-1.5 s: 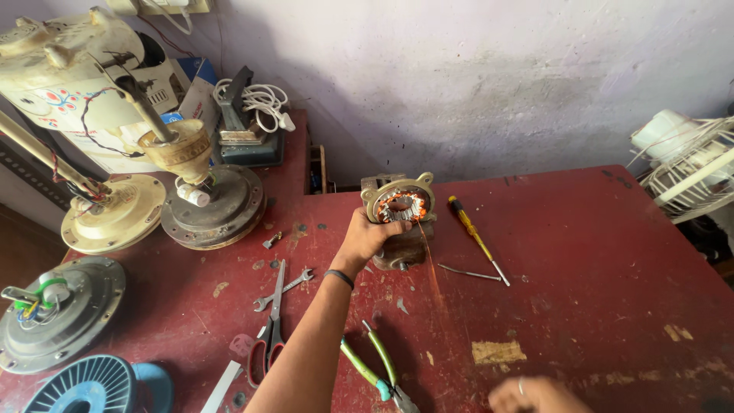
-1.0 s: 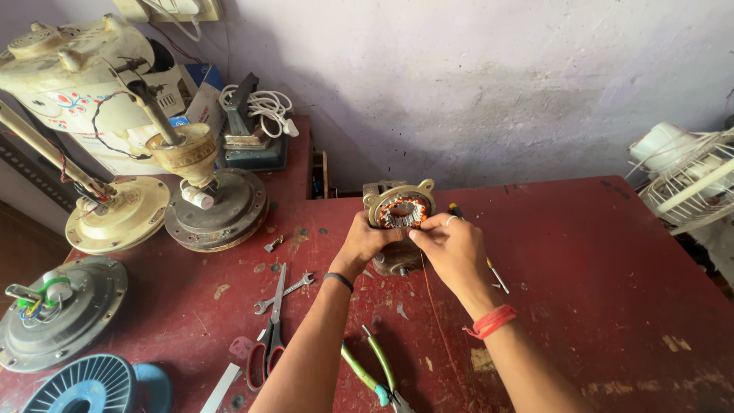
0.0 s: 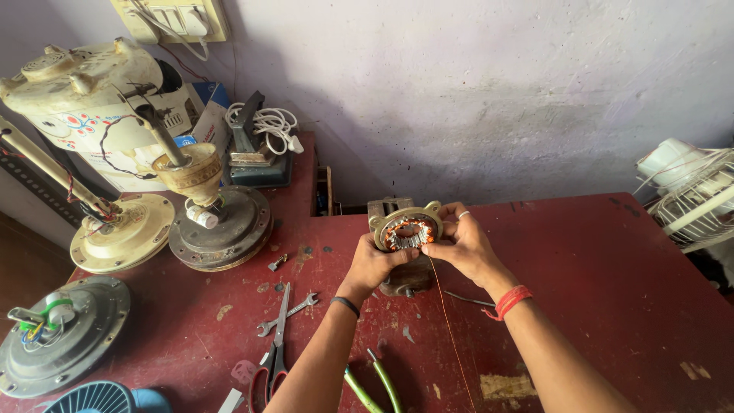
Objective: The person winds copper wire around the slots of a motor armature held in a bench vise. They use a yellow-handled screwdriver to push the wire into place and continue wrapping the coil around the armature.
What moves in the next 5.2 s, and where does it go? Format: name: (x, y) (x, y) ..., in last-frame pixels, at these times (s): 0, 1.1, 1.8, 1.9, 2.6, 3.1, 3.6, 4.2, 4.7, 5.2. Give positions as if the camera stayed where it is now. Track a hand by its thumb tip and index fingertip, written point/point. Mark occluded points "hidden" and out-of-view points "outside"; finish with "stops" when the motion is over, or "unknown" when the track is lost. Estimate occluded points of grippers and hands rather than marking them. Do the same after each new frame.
thin copper wire strand: (450, 327) (448, 318) (423, 324) (421, 321) hidden hidden (427, 257) hidden hidden hidden
left hand: (416, 255)/(414, 238) (418, 258)/(415, 238) (423, 256)/(414, 237) (423, 254)/(413, 236) (409, 247)/(412, 239) (413, 258)/(412, 239) (408, 255)/(409, 238) (393, 252)/(407, 238) (416, 258)/(416, 239) (415, 258)/(409, 237)
right hand: (425, 247)/(435, 216) (440, 292)/(442, 287) (425, 330)/(423, 324) (426, 327)/(421, 324) (428, 241)/(431, 233) (421, 241)/(426, 232) (429, 265)/(433, 257) (424, 253)/(427, 246) (427, 259)/(430, 252) (424, 253)/(426, 246)

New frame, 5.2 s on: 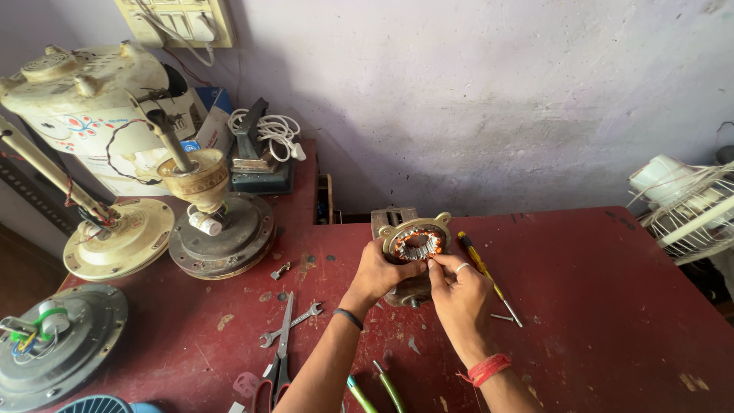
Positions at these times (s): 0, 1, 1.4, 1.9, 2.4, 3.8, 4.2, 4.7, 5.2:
thin copper wire strand: hidden (444, 264) (445, 267) (444, 268) hidden (456, 308) stops
right hand: (432, 263)/(434, 256) (448, 269)/(450, 266) (449, 274)/(452, 272) (450, 280)/(451, 277) (434, 264)/(450, 255) (430, 255)/(430, 216) (431, 256)/(429, 221) (427, 257)/(430, 224) (427, 261)/(437, 230)

